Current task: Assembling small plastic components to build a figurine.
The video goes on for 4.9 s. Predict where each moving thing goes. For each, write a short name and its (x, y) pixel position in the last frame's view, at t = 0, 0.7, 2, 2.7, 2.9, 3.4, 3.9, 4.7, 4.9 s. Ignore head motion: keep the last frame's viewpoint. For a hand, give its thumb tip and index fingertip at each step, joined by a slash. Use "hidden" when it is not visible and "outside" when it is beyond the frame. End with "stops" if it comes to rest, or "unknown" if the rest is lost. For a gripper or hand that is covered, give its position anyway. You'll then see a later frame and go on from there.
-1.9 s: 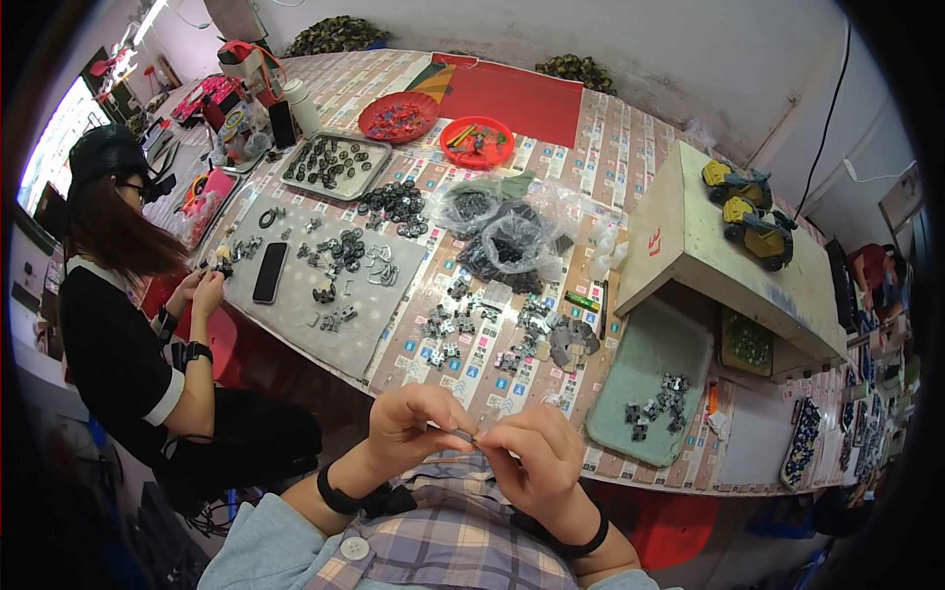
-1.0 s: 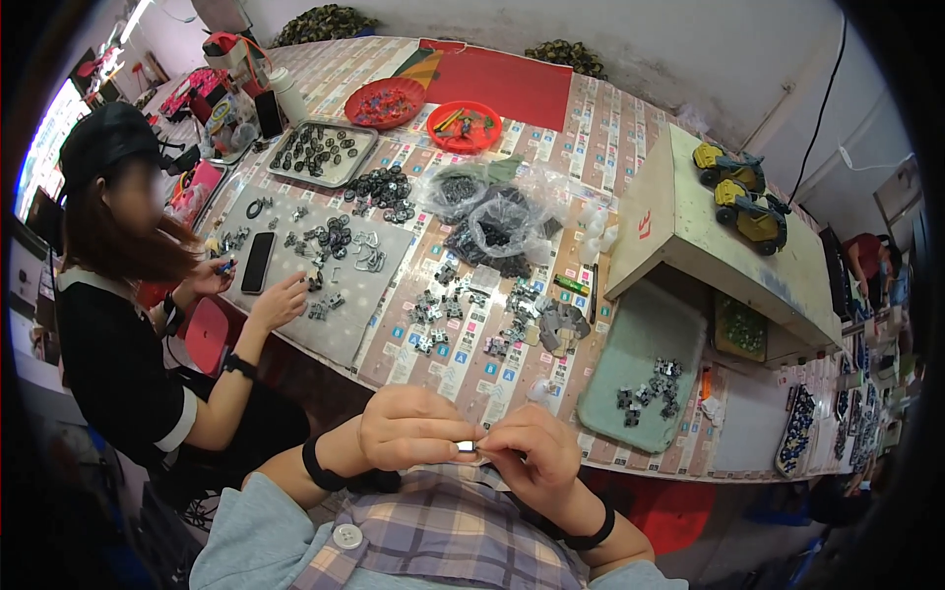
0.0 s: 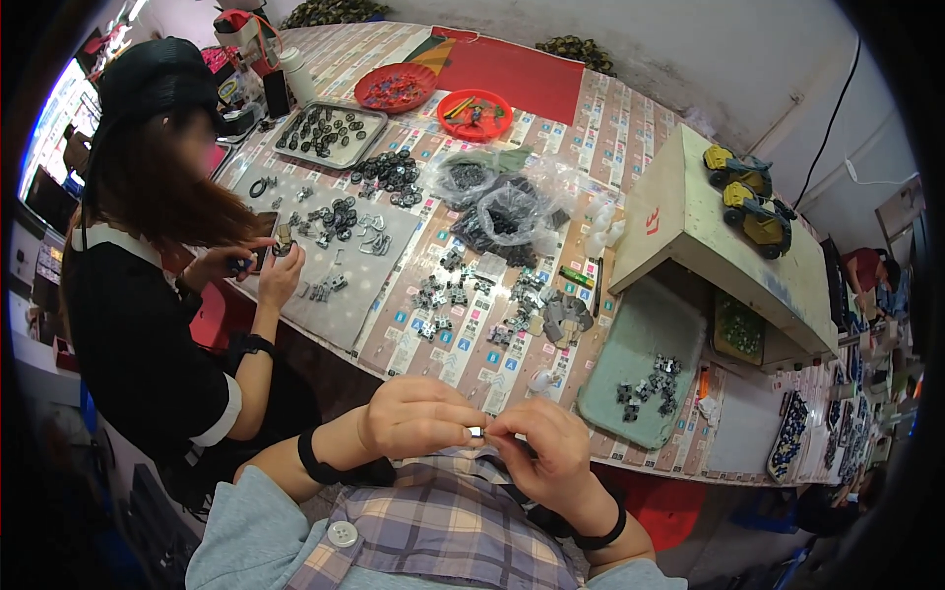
small gray metallic clip part: (477, 431) (483, 416) (497, 398) (495, 399) (495, 401) (494, 405) (482, 410) (474, 426) (476, 433)
left hand: (472, 443)/(469, 429) (474, 422)/(461, 406) (495, 412)/(485, 397) (492, 410)/(489, 398) (491, 414)/(486, 401) (484, 413)/(476, 400) (471, 411)/(470, 399) (473, 438)/(462, 418) (477, 447)/(465, 429)
right hand: (492, 435)/(496, 425) (499, 418)/(502, 409) (510, 400)/(513, 396) (510, 401)/(515, 395) (509, 403)/(514, 397) (505, 408)/(510, 399) (498, 412)/(498, 408) (485, 430)/(486, 421) (487, 435)/(487, 426)

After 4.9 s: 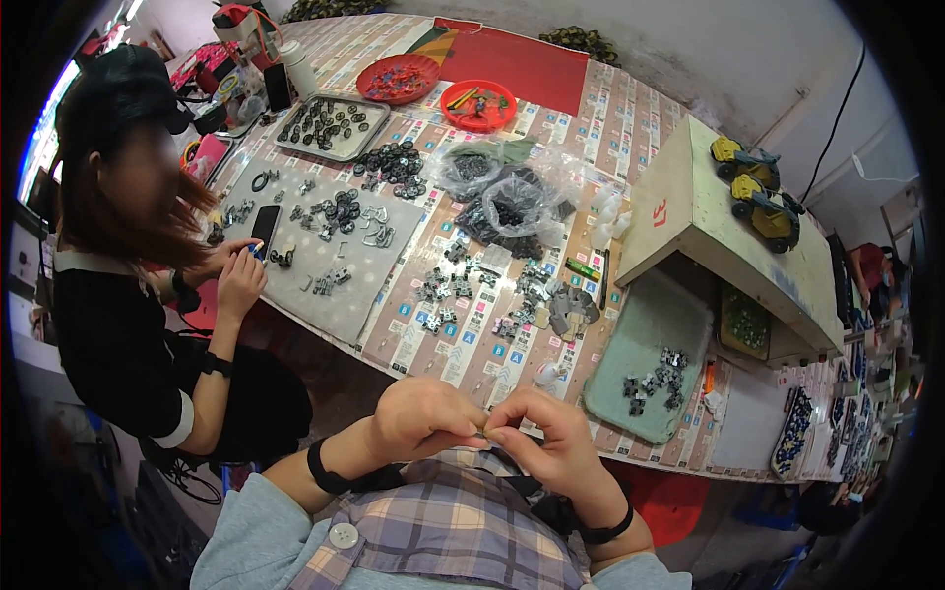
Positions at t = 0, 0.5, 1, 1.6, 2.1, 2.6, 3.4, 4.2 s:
small gray metallic clip part: (481, 431) (482, 426) (485, 422) (483, 413) (480, 402) (479, 399) (477, 402) (480, 415)
left hand: (483, 445)/(470, 427) (485, 441)/(475, 426) (486, 441)/(480, 413) (482, 430)/(472, 404) (477, 414)/(471, 397) (479, 413)/(467, 396) (474, 414)/(463, 395) (476, 430)/(471, 396)
right hand: (493, 433)/(493, 424) (500, 431)/(501, 421) (500, 427)/(503, 418) (495, 417)/(499, 408) (494, 406)/(498, 395) (492, 403)/(492, 395) (487, 404)/(491, 394) (485, 423)/(492, 414)

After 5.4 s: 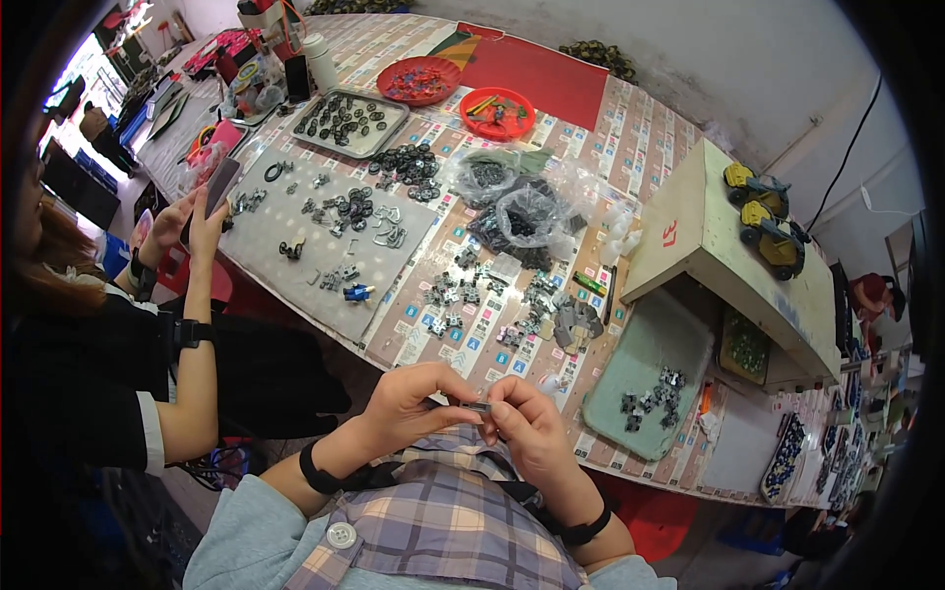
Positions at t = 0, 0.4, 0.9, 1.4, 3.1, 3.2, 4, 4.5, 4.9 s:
left hand: (473, 418)/(465, 398) (470, 421)/(463, 400) (467, 415)/(468, 404) (476, 415)/(479, 405) (325, 229)/(326, 230) (320, 228)/(321, 228) (255, 225)/(255, 223) (252, 201)/(250, 202) (253, 202)/(251, 201)
right hand: (497, 405)/(490, 407) (492, 407)/(488, 407) (485, 416)/(490, 406) (493, 415)/(496, 409) (505, 177)/(510, 180) (506, 179)/(511, 181) (490, 214)/(489, 220) (466, 254)/(470, 257) (454, 263)/(459, 266)

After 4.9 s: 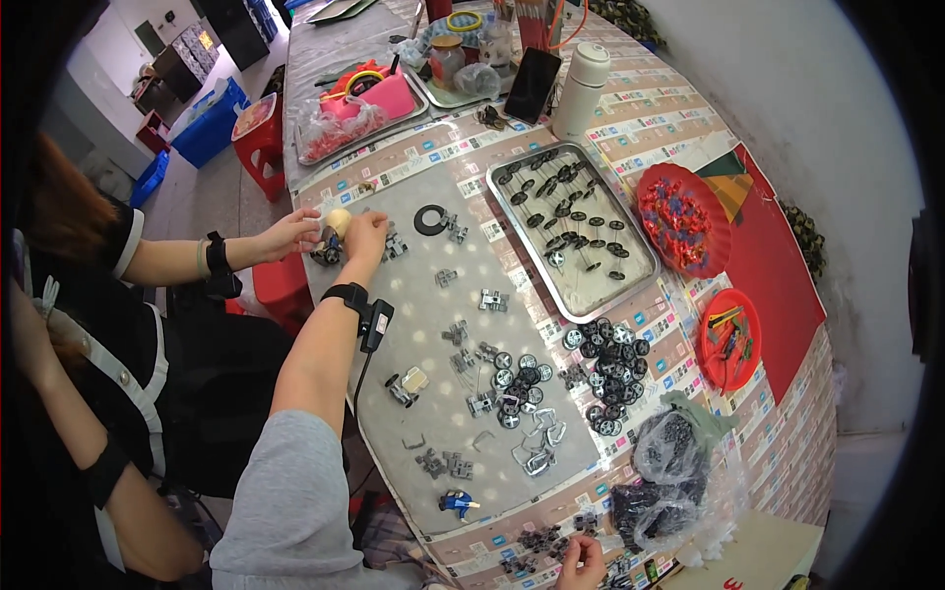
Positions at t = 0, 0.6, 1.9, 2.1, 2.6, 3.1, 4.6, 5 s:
headless blue-suited figurine body: (456, 501) (456, 501) (456, 501) (455, 501) (456, 494) outside outside outside
left hand: (385, 223)/(383, 218) (382, 272)/(392, 269) (441, 490)/(452, 469) (446, 490)/(461, 476) (446, 491)/(454, 469) (466, 588)/(490, 559) outside outside
right hand: (575, 544)/(576, 540) (568, 556)/(568, 557) outside outside outside outside outside outside

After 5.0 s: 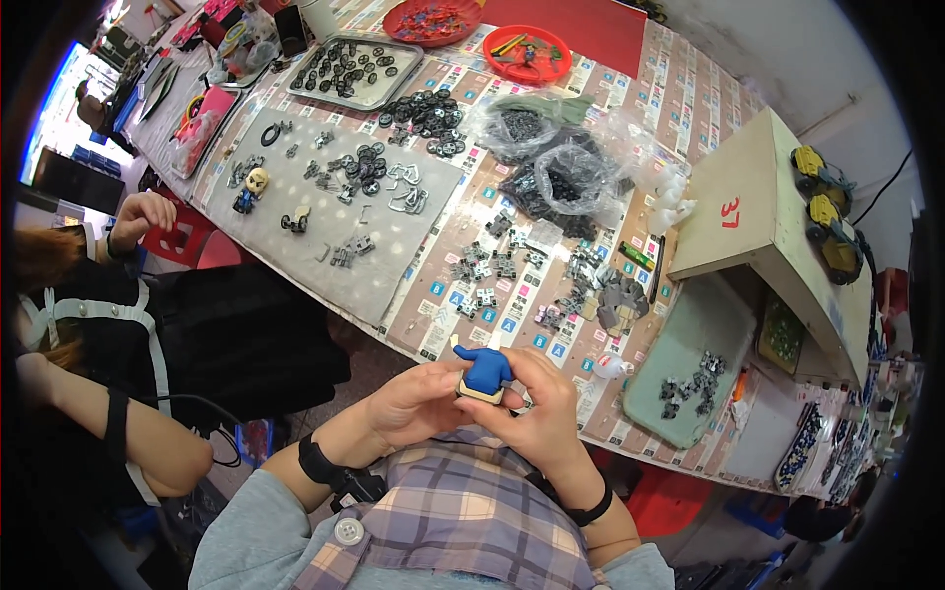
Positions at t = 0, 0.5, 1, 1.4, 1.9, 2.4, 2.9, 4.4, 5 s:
headless blue-suited figurine body: (484, 373) (469, 359) (456, 361) (457, 370) (460, 369) (464, 371) (488, 366) (470, 369) (495, 378)
left hand: (453, 373)/(506, 373) (438, 354)/(501, 360) (434, 350)/(479, 350) (435, 351)/(480, 353) (439, 376)/(480, 356) (448, 383)/(477, 366) (479, 373)/(498, 363) (436, 359)/(482, 364) (460, 381)/(499, 359)
right hand: (463, 404)/(484, 355) (462, 393)/(494, 349) (452, 395)/(471, 356) (456, 403)/(473, 367) (461, 403)/(478, 371) (460, 409)/(475, 373) (476, 390)/(495, 364) (454, 391)/(477, 310) (494, 397)/(504, 320)

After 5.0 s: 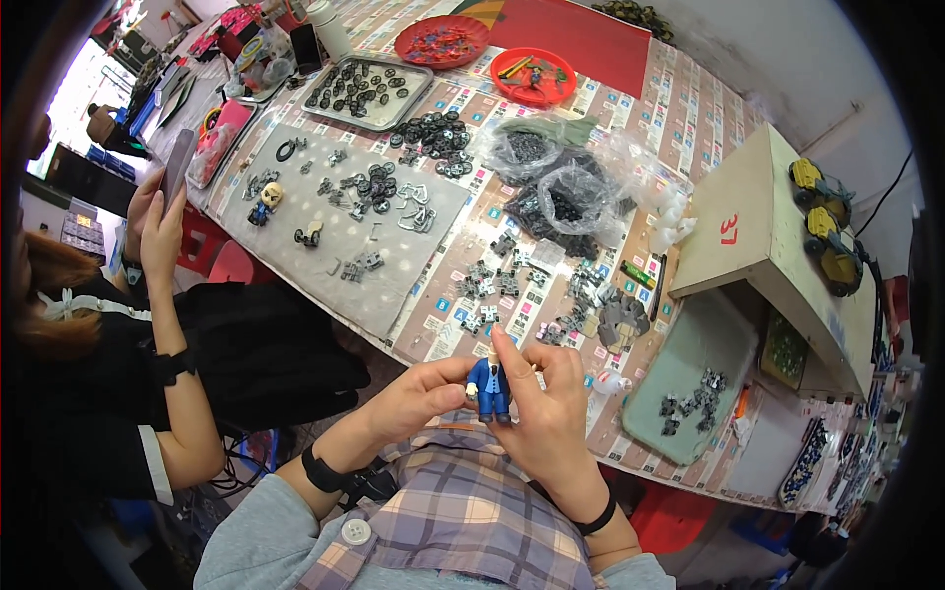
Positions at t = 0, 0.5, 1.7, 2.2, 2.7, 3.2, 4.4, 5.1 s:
headless blue-suited figurine body: (490, 386) (479, 385) (469, 394) (469, 390) (489, 382) (515, 334) (501, 339) (576, 406)
bald-headed figurine in blue suit: (267, 202) (267, 202) (267, 202) (267, 202) (267, 202) (267, 202) (437, 274) (545, 358)
left hand: (457, 388)/(496, 370) (457, 388)/(496, 371) (433, 393)/(486, 377) (432, 393)/(484, 378) (457, 384)/(501, 365) (279, 219)/(272, 218) (440, 310)/(425, 282) (527, 423)/(518, 345)
right hand: (490, 405)/(499, 331) (485, 413)/(521, 337) (459, 429)/(490, 371) (458, 425)/(489, 367) (477, 418)/(508, 365) (500, 366)/(533, 317) (489, 381)/(519, 313) (554, 448)/(592, 380)

